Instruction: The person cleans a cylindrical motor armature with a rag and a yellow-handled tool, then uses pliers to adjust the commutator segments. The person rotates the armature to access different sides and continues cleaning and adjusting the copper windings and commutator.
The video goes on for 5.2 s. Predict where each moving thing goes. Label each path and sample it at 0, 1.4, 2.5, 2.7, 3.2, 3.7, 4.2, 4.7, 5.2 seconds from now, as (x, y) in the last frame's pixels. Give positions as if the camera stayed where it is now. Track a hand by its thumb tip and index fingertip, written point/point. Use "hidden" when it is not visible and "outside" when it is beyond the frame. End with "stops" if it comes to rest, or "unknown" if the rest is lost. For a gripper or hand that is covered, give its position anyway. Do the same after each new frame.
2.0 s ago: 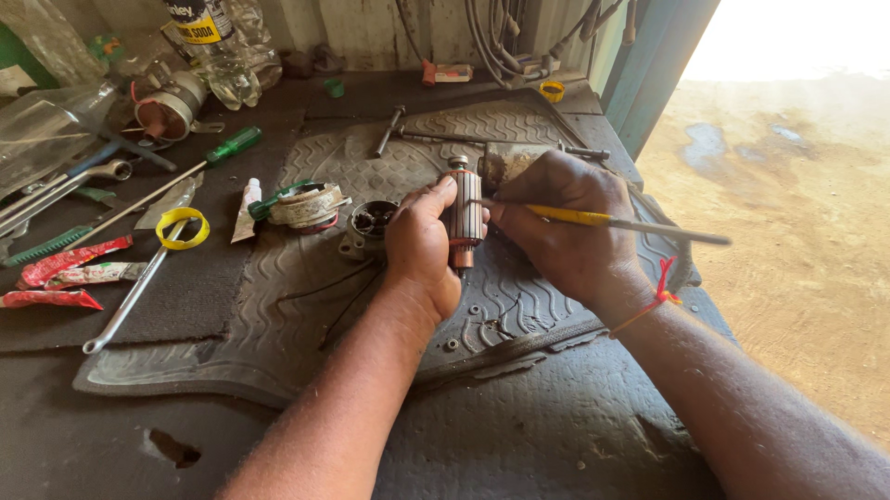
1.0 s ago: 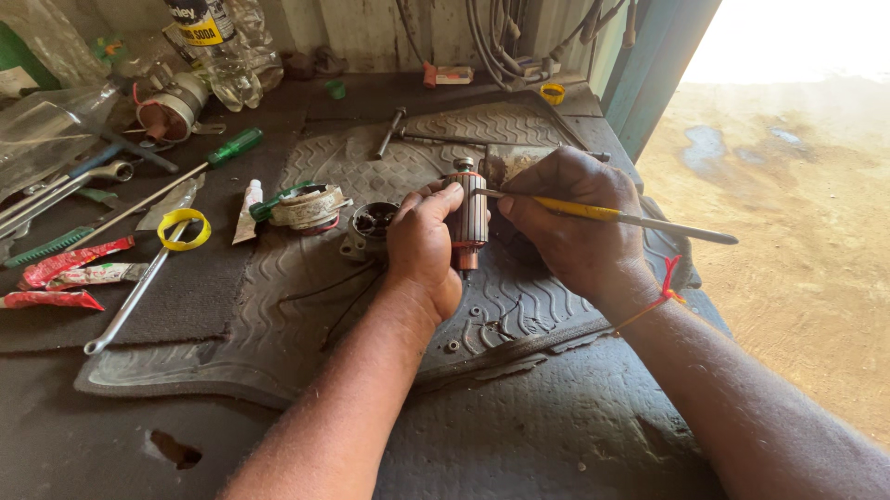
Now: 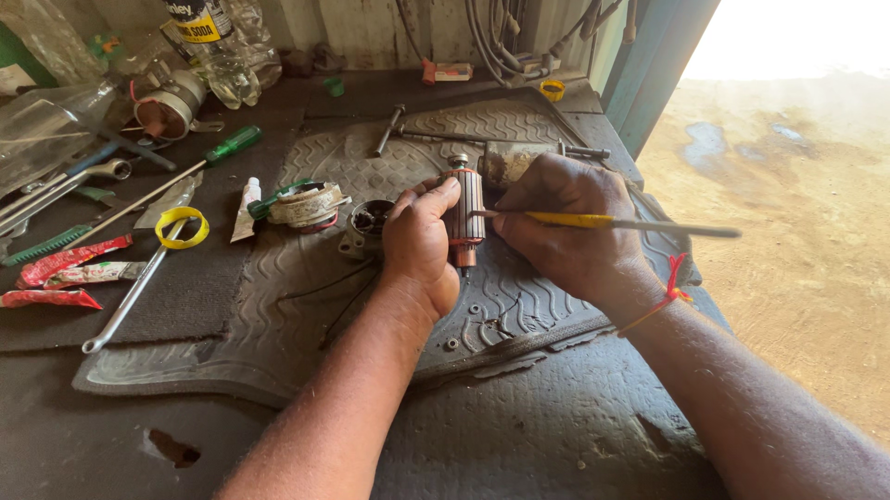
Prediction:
cylindrical motor armature: (464, 211) (465, 211) (466, 212) (468, 212) (474, 216) (477, 220) stops
yellow-handled metal tool: (604, 222) (610, 218) (610, 216) (610, 216) (625, 208) (616, 212) (614, 214) (616, 213) (630, 208)
left hand: (447, 181)/(453, 180) (450, 183)/(455, 181) (459, 180)/(452, 181) (461, 181)/(453, 181) (475, 185)/(471, 182) (476, 186)/(472, 186) (470, 175)/(465, 188) stops
right hand: (499, 221)/(518, 211) (506, 214)/(522, 205) (502, 216)/(518, 208) (502, 220)/(520, 212) (516, 208)/(529, 199) (510, 216)/(525, 202) (511, 222)/(520, 206) (510, 221)/(521, 204) (517, 218)/(526, 201)

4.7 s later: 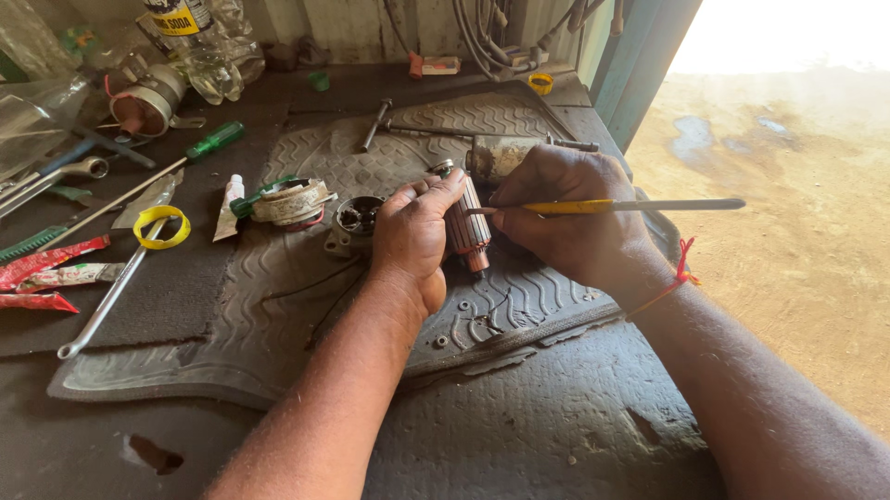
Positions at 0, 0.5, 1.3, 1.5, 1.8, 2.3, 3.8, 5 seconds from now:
cylindrical motor armature: (466, 218) (467, 220) (469, 221) (469, 221) (468, 221) (470, 223) (446, 229) (428, 191)
yellow-handled metal tool: (604, 207) (618, 202) (613, 206) (610, 208) (604, 211) (620, 184) (610, 170) (583, 185)
left hand: (457, 172)/(450, 185) (460, 175)/(449, 191) (464, 177)/(449, 190) (465, 177)/(448, 191) (462, 177)/(447, 190) (469, 179)/(466, 190) (446, 188)/(442, 186) (398, 135)/(421, 147)
right hand: (497, 218)/(508, 200) (504, 214)/(513, 197) (503, 223)/(512, 204) (502, 223)/(512, 203) (502, 226)/(509, 207) (516, 209)/(523, 194) (541, 189)/(540, 180) (520, 200)/(519, 188)

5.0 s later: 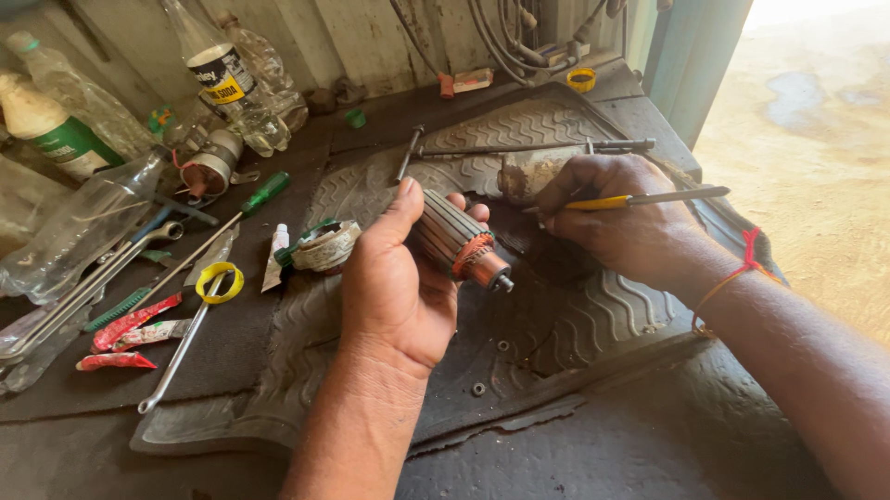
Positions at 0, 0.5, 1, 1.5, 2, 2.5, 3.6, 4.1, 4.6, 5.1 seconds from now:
cylindrical motor armature: (445, 235) (450, 233) (443, 222) (451, 227) (472, 187) (438, 174) (444, 186) (445, 183) (434, 179) (433, 182)
yellow-handled metal tool: (624, 201) (620, 207) (516, 323) stops
left hand: (405, 184)/(433, 189) (406, 180)/(428, 190) (391, 173)/(416, 181) (403, 178)/(417, 185) (433, 185)/(404, 139) (400, 168)/(363, 121) (408, 182)/(364, 121) (405, 182)/(364, 116) (394, 178)/(355, 118) (390, 182)/(353, 121)
right hand: (553, 227)/(551, 212) (554, 232)/(552, 214) (527, 260)/(499, 199) (456, 278)/(471, 192) (491, 232)/(497, 167) (530, 198)/(505, 133) (544, 169)/(527, 181) (537, 169)/(521, 193) (564, 148)/(549, 166) (553, 151)/(503, 213)

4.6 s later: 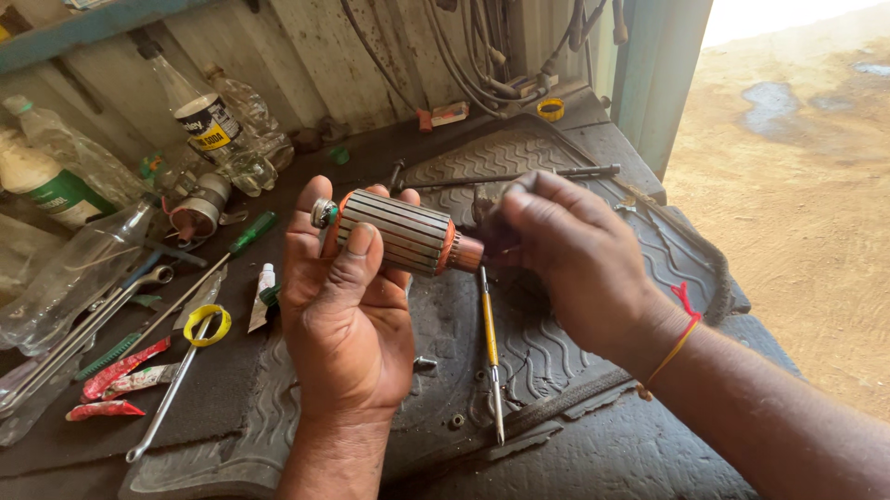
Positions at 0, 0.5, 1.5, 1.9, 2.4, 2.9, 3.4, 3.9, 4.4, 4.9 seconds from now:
cylindrical motor armature: (399, 233) (398, 236) (383, 259) (383, 266) (383, 272) (384, 279) (387, 276) (380, 280) (384, 285) (377, 276)
left hand: (358, 238)/(324, 181) (355, 242)/(322, 185) (325, 239)/(311, 173) (327, 241)/(314, 172) (327, 245)/(314, 174) (327, 247)/(316, 176) (301, 241)/(360, 203) (292, 238)/(375, 218) (302, 234)/(377, 220) (306, 236)/(372, 231)
right hand: (521, 197)/(509, 213) (509, 200)/(471, 258) (455, 291)/(440, 301) (452, 311)/(440, 304) (450, 324)/(440, 308) (451, 328)/(436, 302) (446, 316)/(450, 282) (415, 340)/(438, 298) (400, 375)/(445, 325) (418, 372)/(452, 344)

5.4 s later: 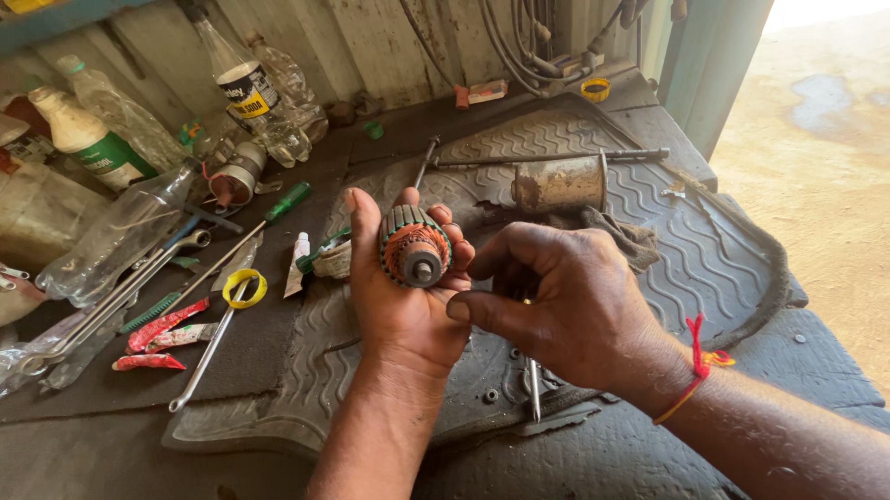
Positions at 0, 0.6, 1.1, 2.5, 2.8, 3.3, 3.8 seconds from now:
cylindrical motor armature: (414, 246) (407, 244) (416, 243) (427, 247) (427, 240) (482, 245) (493, 249)
left hand: (345, 197)/(409, 194) (338, 201)/(397, 199) (351, 200)/(403, 207) (357, 201)/(399, 204) (360, 195)/(399, 202) (533, 212)/(448, 173) (563, 236)/(462, 154)
right hand: (458, 310)/(480, 275) (504, 248)/(508, 258) (506, 278)/(522, 245) (489, 252)/(502, 240) (609, 146)/(601, 181) (595, 183)/(598, 163) (577, 216)/(577, 186)

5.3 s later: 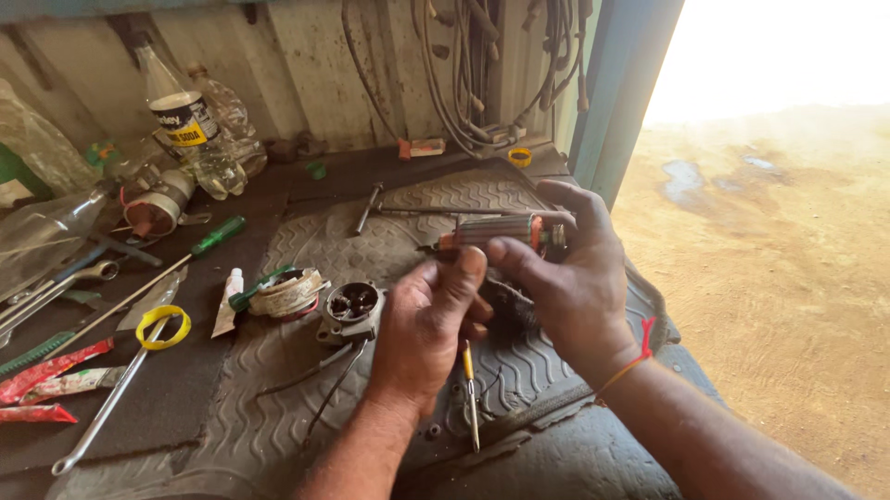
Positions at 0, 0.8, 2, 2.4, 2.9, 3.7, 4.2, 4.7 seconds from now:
cylindrical motor armature: (496, 233) (399, 250) (438, 297) (433, 294) (435, 297) (423, 297) (431, 294) (430, 307)
dark greasy rag: (512, 303) (512, 303) (516, 299) (523, 296) (503, 319) (514, 281) (513, 288) (509, 324)
left hand: (474, 260)/(478, 280) (435, 245)/(418, 246) (475, 315)/(446, 279) (460, 313)/(445, 270) (465, 313)/(445, 279) (451, 312)/(429, 281) (459, 312)/(439, 284) (460, 332)/(447, 287)
right hand: (493, 246)/(538, 187) (496, 273)/(518, 241) (513, 267)/(521, 254) (527, 259)/(526, 241) (474, 281)/(472, 273) (522, 241)/(527, 240) (516, 239)/(525, 234) (482, 300)/(471, 287)

